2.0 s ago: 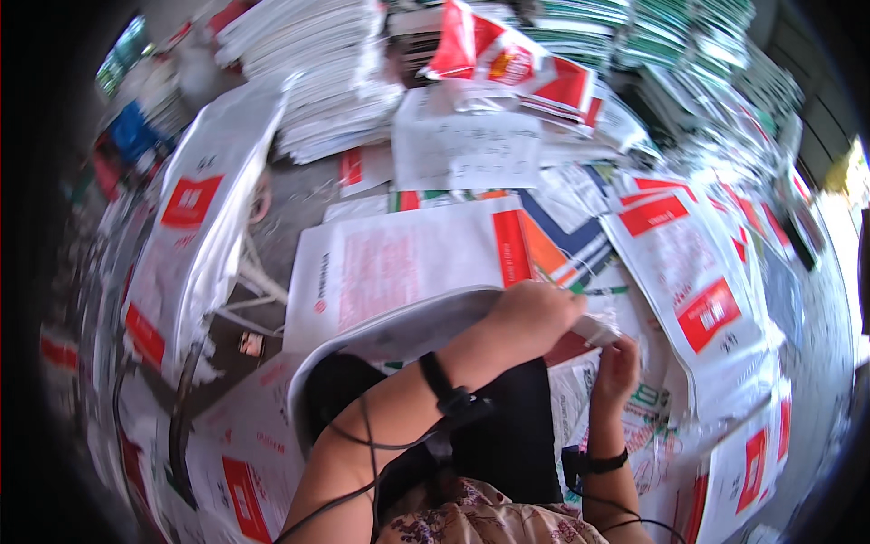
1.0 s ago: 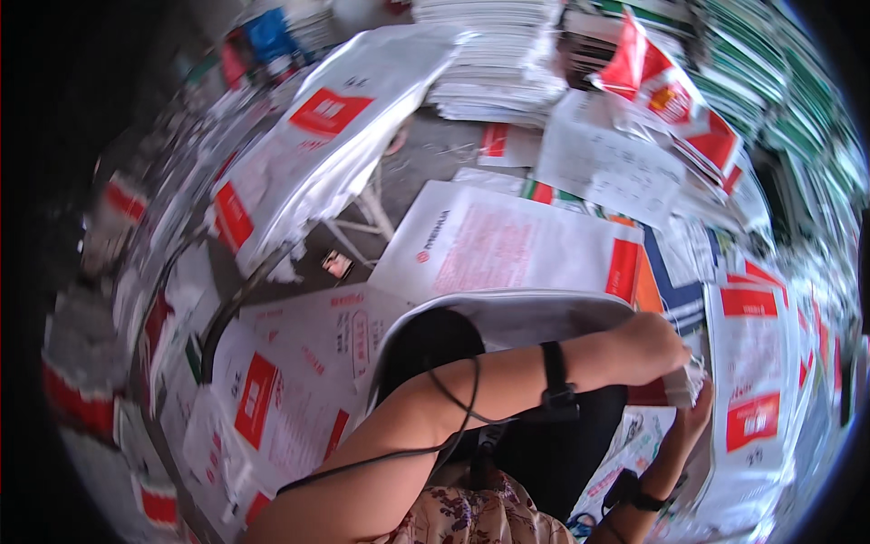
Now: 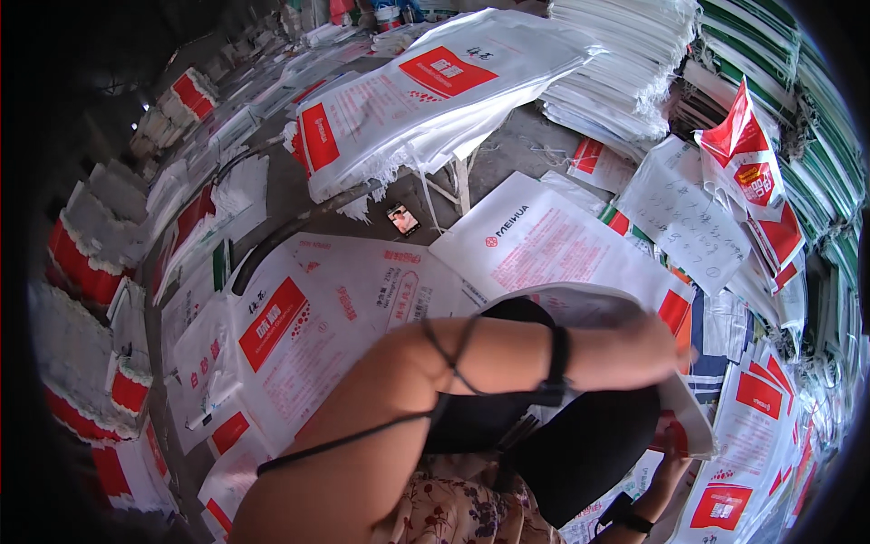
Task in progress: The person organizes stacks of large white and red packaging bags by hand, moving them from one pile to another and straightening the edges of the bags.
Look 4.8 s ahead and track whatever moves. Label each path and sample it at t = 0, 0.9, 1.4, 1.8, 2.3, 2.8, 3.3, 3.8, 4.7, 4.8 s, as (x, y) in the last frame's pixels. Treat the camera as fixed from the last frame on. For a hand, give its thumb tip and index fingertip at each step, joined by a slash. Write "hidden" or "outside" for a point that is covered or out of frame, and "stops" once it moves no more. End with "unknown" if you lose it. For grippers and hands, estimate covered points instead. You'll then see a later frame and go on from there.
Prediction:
bundle of white and red packaging bags: (578, 302) (540, 309) (552, 311) (571, 257) (579, 273) (570, 284) (567, 284) (568, 279) (571, 280) (572, 272)
left hand: (656, 365)/(671, 342) (382, 294)/(367, 287) (375, 289)/(366, 281) (464, 157)/(466, 158) (555, 184)/(557, 182) (480, 331)/(481, 342) (506, 338)/(504, 364) (508, 332)/(517, 357) (477, 276)/(482, 277) (477, 267)/(484, 268)
right hand: (669, 431)/(677, 422) (680, 419)/(689, 410) (648, 431)/(644, 425) (679, 389)/(683, 379) (683, 357)/(682, 351) (670, 374)/(665, 372) (671, 386)/(667, 383) (691, 368)/(679, 366) (660, 406)/(671, 399) (663, 398)/(674, 392)

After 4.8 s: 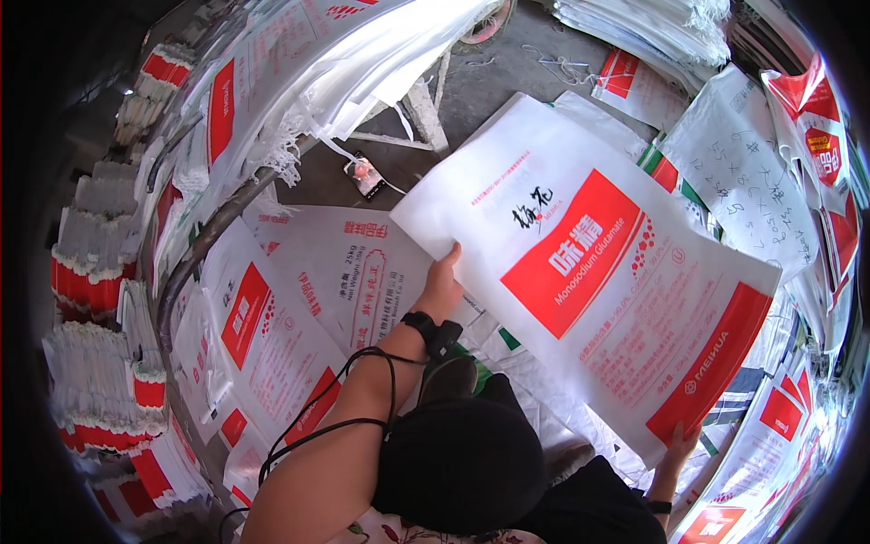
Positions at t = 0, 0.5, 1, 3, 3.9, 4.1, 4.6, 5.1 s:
bundle of white and red packaging bags: (591, 272) (576, 263) (590, 268) (588, 255) (599, 257) stops
left hand: (458, 242)/(470, 239) (440, 234)/(450, 234) (430, 241)/(431, 239) (433, 253)/(439, 247) (532, 248)/(532, 236) (543, 251)/(545, 242) (432, 157)/(437, 156) (444, 143)/(449, 139)
right hand: (682, 423)/(696, 413) (665, 411)/(669, 399) (660, 406)/(659, 399) (653, 400)/(654, 406) (623, 534)/(630, 507) outside outside outside

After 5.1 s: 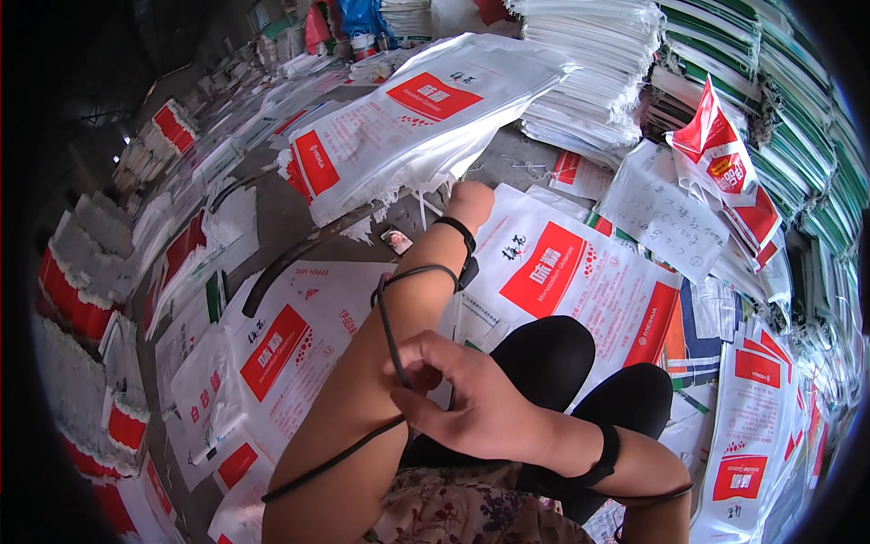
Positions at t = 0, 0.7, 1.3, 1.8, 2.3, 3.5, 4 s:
left hand: (485, 199)/(485, 199) (471, 198)/(470, 200) (484, 198)/(482, 200) (476, 117)/(474, 119) (503, 240)/(497, 242) (518, 292)/(511, 295) (498, 291)/(492, 292)
right hand: (400, 399)/(393, 361) outside outside (486, 512)/(451, 496) outside outside outside

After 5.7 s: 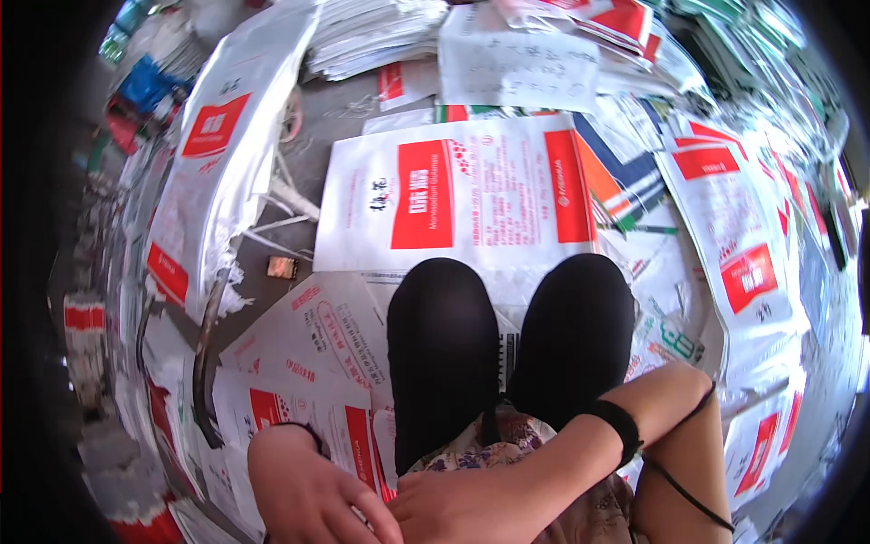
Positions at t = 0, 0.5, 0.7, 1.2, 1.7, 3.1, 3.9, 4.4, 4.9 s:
left hand: outside outside outside (733, 534)/(765, 504) unknown
right hand: outside outside/(443, 543) (473, 414)/(453, 413) (547, 210)/(541, 211) (577, 217)/(575, 218) unknown

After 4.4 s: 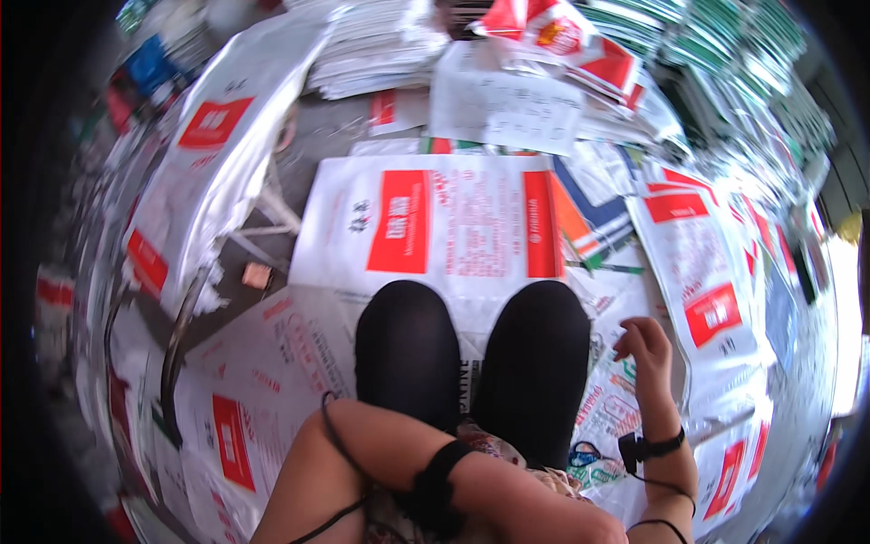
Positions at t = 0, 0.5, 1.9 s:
left hand: outside outside/(556, 543) outside
right hand: (630, 328)/(622, 327) (631, 399)/(623, 397) outside

